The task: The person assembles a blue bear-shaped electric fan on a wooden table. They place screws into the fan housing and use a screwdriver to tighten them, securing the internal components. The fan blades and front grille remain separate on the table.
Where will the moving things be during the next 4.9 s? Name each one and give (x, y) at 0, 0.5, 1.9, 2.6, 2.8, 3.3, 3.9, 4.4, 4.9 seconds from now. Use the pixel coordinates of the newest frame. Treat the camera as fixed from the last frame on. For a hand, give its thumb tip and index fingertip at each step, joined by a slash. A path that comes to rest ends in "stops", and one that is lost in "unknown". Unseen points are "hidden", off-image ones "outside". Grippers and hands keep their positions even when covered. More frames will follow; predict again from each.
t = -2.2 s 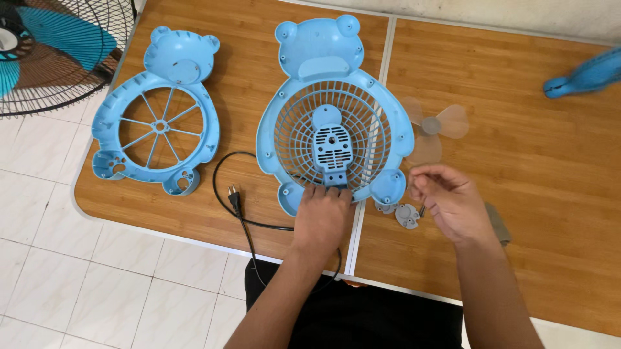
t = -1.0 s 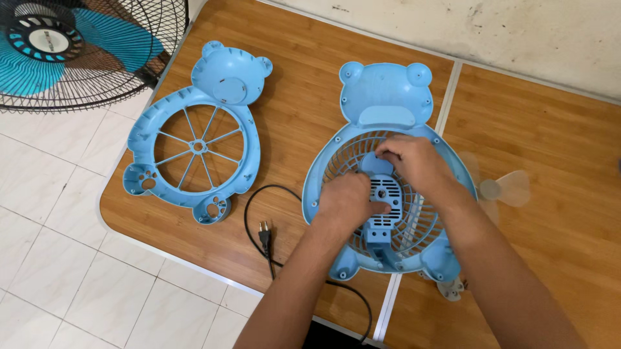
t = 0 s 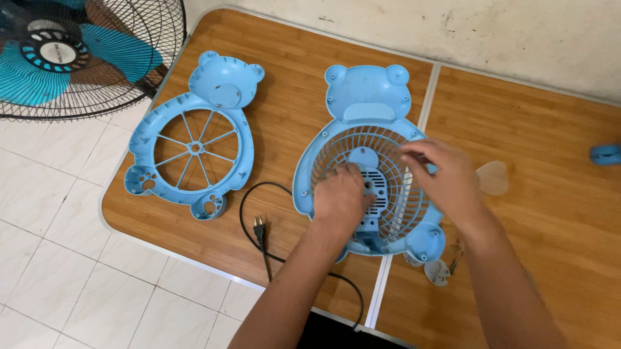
black and orange screwdriver: hidden (502, 248) (390, 119) (396, 128) stops
left hand: (374, 200)/(348, 172) (472, 314)/(480, 302) (366, 150)/(367, 144) (367, 145)/(368, 142) (365, 146)/(364, 146) (368, 147)/(363, 145) (370, 147)/(370, 142) (369, 148)/(367, 144) (369, 146)/(366, 145)
right hand: (405, 158)/(405, 147) (502, 258)/(517, 250) (377, 128)/(394, 107) (381, 132)/(396, 119) (382, 132)/(397, 120) (380, 135)/(394, 122) stops

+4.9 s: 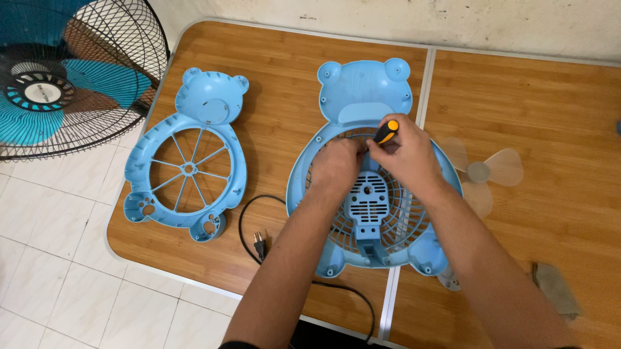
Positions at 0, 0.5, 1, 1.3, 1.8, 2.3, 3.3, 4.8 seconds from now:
black and orange screwdriver: (383, 135) (381, 134) (376, 138) (365, 143) (362, 138) stops
left hand: (360, 153)/(358, 153) (361, 153)/(359, 151) (339, 158)/(343, 130) (315, 159)/(309, 139) (315, 156)/(312, 142) stops
right hand: (370, 144)/(382, 128) (368, 145)/(383, 123) (363, 149)/(374, 121) (363, 152)/(363, 122) (362, 149)/(360, 117) (363, 145)/(360, 117) (363, 142)/(362, 112) (352, 145)/(365, 122)

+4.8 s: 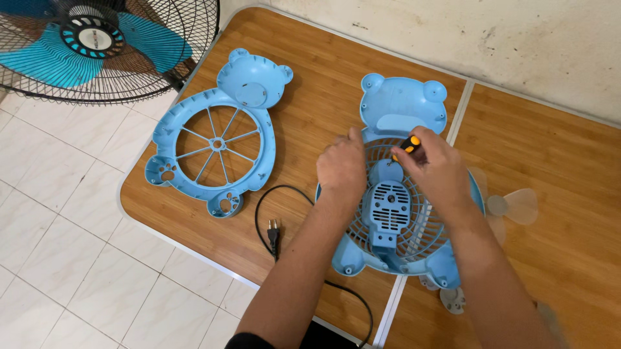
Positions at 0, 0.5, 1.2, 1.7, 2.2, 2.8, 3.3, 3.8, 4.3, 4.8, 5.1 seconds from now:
right hand: (393, 153)/(413, 133) (403, 154)/(407, 124) (395, 148)/(411, 131) (387, 154)/(403, 122) (391, 151)/(412, 144) (394, 147)/(411, 138) (393, 153)/(400, 131) (386, 154)/(395, 130) (390, 145)/(413, 145) (385, 149)/(408, 145) (388, 157)/(385, 134)

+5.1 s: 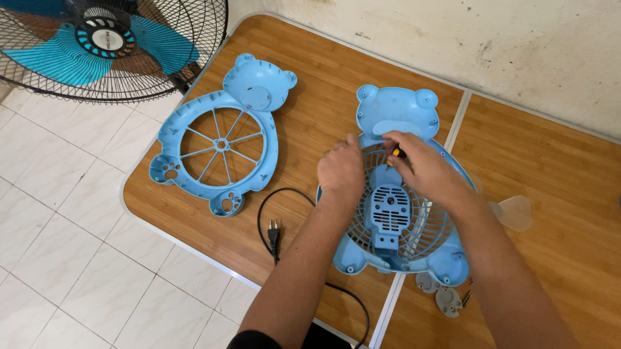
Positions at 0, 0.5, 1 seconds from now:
right hand: (387, 160)/(385, 138) (387, 146)/(409, 146) (389, 162)/(394, 144)

